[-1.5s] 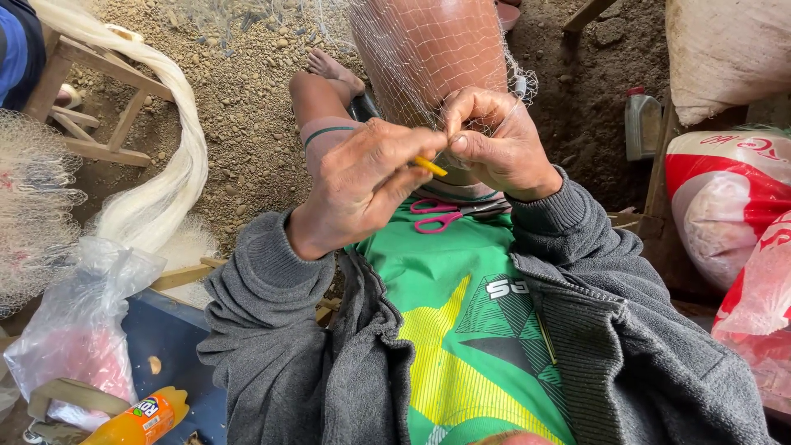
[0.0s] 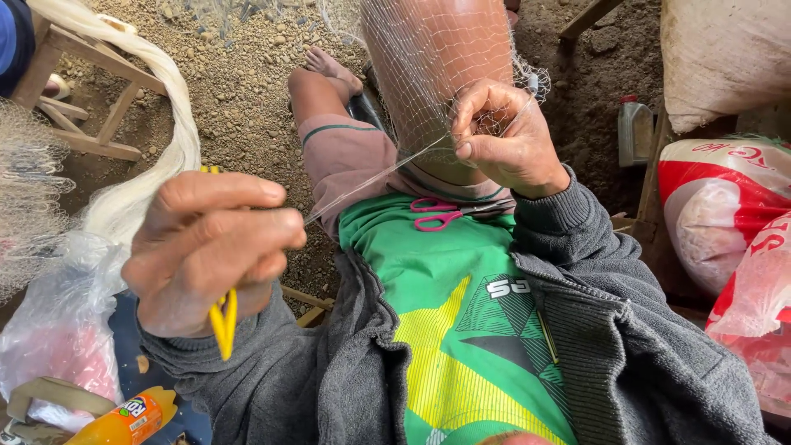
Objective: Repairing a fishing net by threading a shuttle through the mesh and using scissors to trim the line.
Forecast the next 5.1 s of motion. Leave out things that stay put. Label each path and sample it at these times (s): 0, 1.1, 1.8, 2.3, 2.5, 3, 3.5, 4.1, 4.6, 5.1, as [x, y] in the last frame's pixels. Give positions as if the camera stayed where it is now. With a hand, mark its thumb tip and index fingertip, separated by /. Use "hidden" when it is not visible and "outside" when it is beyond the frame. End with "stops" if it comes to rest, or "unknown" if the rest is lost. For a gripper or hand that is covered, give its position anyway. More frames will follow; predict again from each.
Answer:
yellow netting shuttle: [220, 284] [365, 177] [327, 127] [313, 130] [308, 164] [338, 236] [433, 235] [415, 147] [424, 140] [421, 134]
left hand: [284, 243]/[291, 210] [426, 180]/[446, 173] [386, 109]/[411, 109] [356, 102]/[380, 99] [343, 146]/[370, 140] [392, 217]/[425, 202] [503, 257]/[502, 176] [421, 147]/[433, 131] [426, 136]/[441, 127] [420, 136]/[426, 122]
right hand: [450, 149]/[463, 133] [442, 155]/[452, 140] [440, 151]/[453, 141] [440, 151]/[453, 140] [439, 151]/[452, 144] [442, 155]/[455, 140] [473, 132]/[458, 137] [479, 120]/[460, 126] [477, 118]/[459, 124] [475, 114]/[457, 121]

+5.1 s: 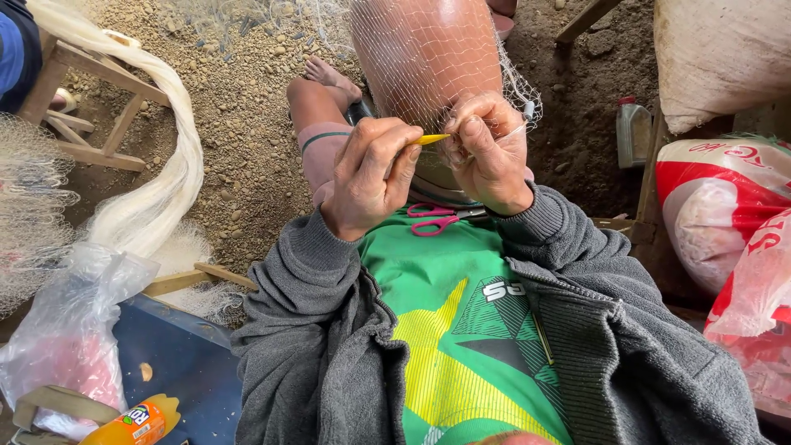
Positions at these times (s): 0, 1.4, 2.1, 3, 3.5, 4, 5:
yellow netting shuttle: [415, 141] [334, 213] [365, 237] [338, 218] [383, 149] [371, 150] [428, 134]
fine mesh fishing net: [433, 68] [430, 80] [429, 79] [433, 69] [436, 69] [435, 61] [432, 51]
left hand: [415, 143]/[420, 130] [373, 197]/[368, 176] [402, 213]/[422, 199] [379, 191]/[389, 162] [398, 146]/[395, 127] [415, 132]/[419, 123] [457, 142]/[463, 101]
right hand: [469, 121]/[452, 128] [452, 145]/[434, 127] [436, 157]/[437, 144] [459, 130]/[456, 128] [481, 118]/[474, 118] [473, 126]/[465, 123] [471, 126]/[466, 119]

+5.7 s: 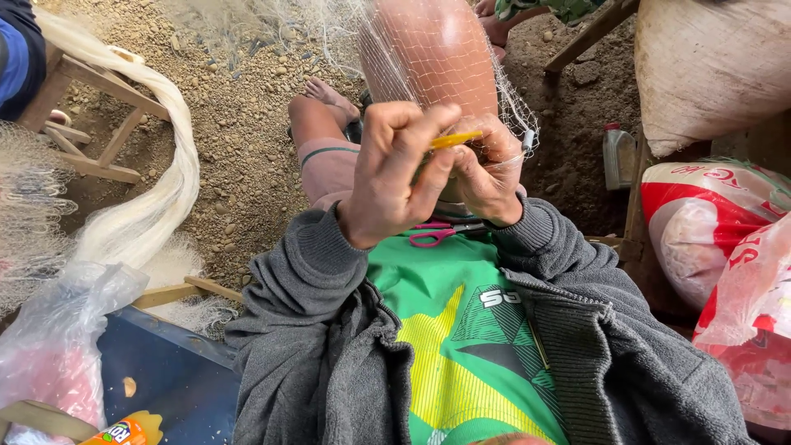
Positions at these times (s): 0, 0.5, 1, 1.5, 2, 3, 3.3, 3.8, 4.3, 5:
yellow netting shuttle: [439, 143] [525, 243] [540, 259] [534, 283] [525, 263] [430, 146] [440, 139] [432, 139] [458, 155] [410, 175]
left hand: [448, 148]/[453, 108] [546, 277]/[561, 286] [538, 270]/[563, 265] [524, 286]/[556, 276] [533, 268]/[560, 258] [432, 143]/[444, 133] [436, 138]/[442, 128] [429, 139]/[435, 131] [459, 160]/[468, 144] [414, 199]/[420, 184]
right hand: [457, 148]/[451, 140] [458, 143]/[452, 141] [481, 141]/[465, 136] [460, 157]/[470, 142] [489, 120]/[473, 141] [491, 121]/[475, 139] [486, 118]/[472, 140] [484, 117]/[469, 142] [471, 135]/[460, 150] [424, 181]/[423, 150]

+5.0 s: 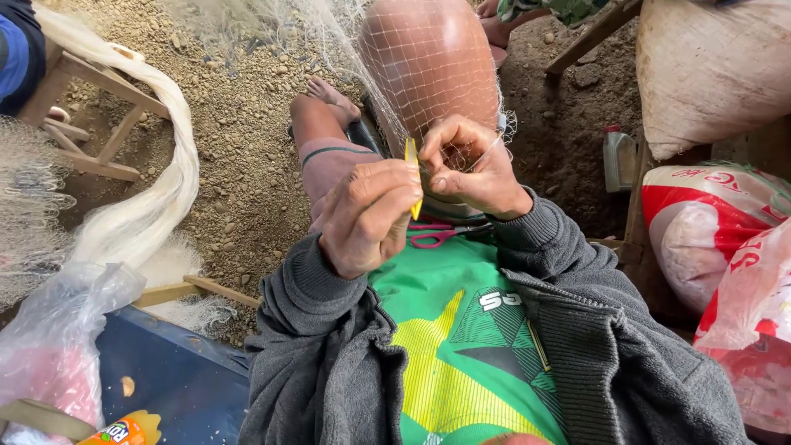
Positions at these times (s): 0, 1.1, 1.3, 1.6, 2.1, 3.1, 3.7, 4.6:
yellow netting shuttle: [413, 179] [342, 201] [352, 192] [413, 186] [336, 204] [414, 162] [414, 157] [428, 198]
left hand: [417, 204]/[423, 189] [334, 212]/[352, 190] [310, 209]/[312, 183] [396, 171]/[404, 156] [307, 241]/[300, 220] [409, 160]/[419, 150] [411, 153]/[423, 145] [436, 241]/[444, 241]
right hand: [426, 184]/[424, 152] [438, 157]/[438, 145] [454, 138]/[450, 132] [455, 138]/[449, 136] [461, 137]/[451, 134] [452, 151]/[446, 148] [446, 150]/[440, 149] [430, 154]/[427, 154]

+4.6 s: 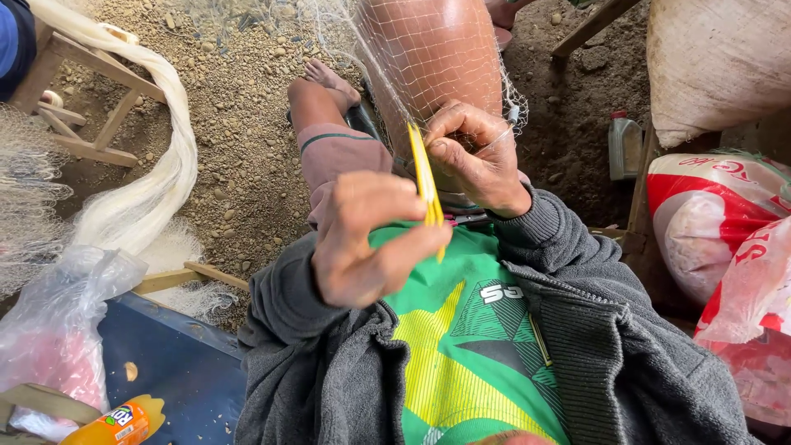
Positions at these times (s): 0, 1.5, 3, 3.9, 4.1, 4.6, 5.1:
yellow netting shuttle: [426, 188] [319, 233] [444, 251] [412, 145] [414, 143] [404, 144] [426, 199]
left hand: [435, 232]/[443, 233] [360, 209]/[378, 204] [476, 269]/[491, 203] [406, 142]/[423, 134] [407, 142]/[424, 133] [431, 160]/[429, 120] [444, 234]/[450, 218]
right hand: [430, 142]/[427, 142] [444, 136]/[440, 139] [458, 134]/[453, 137] [457, 145]/[451, 145] [457, 147]/[449, 146] [450, 145]/[443, 147] [432, 157]/[426, 157]

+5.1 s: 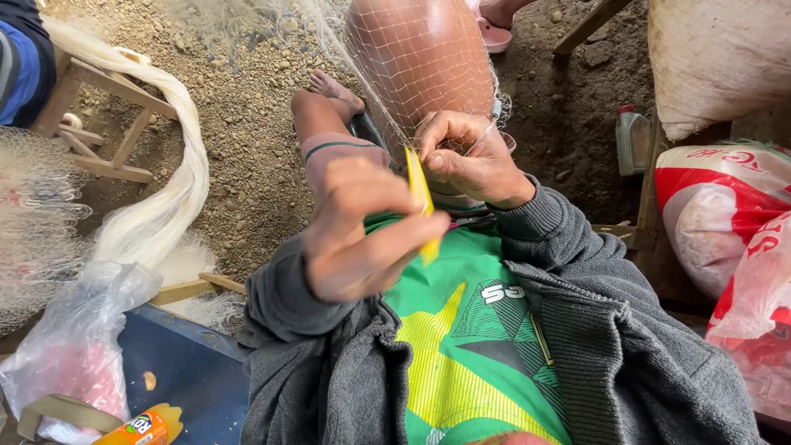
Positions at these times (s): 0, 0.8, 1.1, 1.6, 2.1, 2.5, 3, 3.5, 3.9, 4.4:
yellow netting shuttle: [421, 201] [228, 226] [149, 143] [259, 193] [404, 195] [516, 182] [614, 139] [560, 117] [573, 125] [612, 119]
pink-handled scissors: [455, 222] [455, 222] [455, 222] [455, 222] [455, 222] [458, 222] [460, 222] [448, 235] [442, 240] [431, 194]
fine mesh fishing net: [418, 72] [413, 76] [415, 76] [429, 73] [432, 102] stops
left hand: [441, 235]/[446, 219] [129, 278]/[212, 243] [34, 153]/[123, 126] [273, 203]/[320, 173] [435, 226]/[423, 118] [512, 180]/[510, 91] [439, 234]/[448, 220] [438, 242]/[438, 228] [424, 257]/[426, 235] [413, 249]/[434, 192]
right hand: [430, 160]/[425, 159] [414, 168]/[427, 152] [414, 160]/[430, 154] [459, 132]/[455, 131] [556, 107]/[555, 97] [503, 190]/[490, 165] [674, 121]/[635, 118] [492, 130]/[533, 126] [516, 112]/[505, 119] [551, 120]/[540, 115]

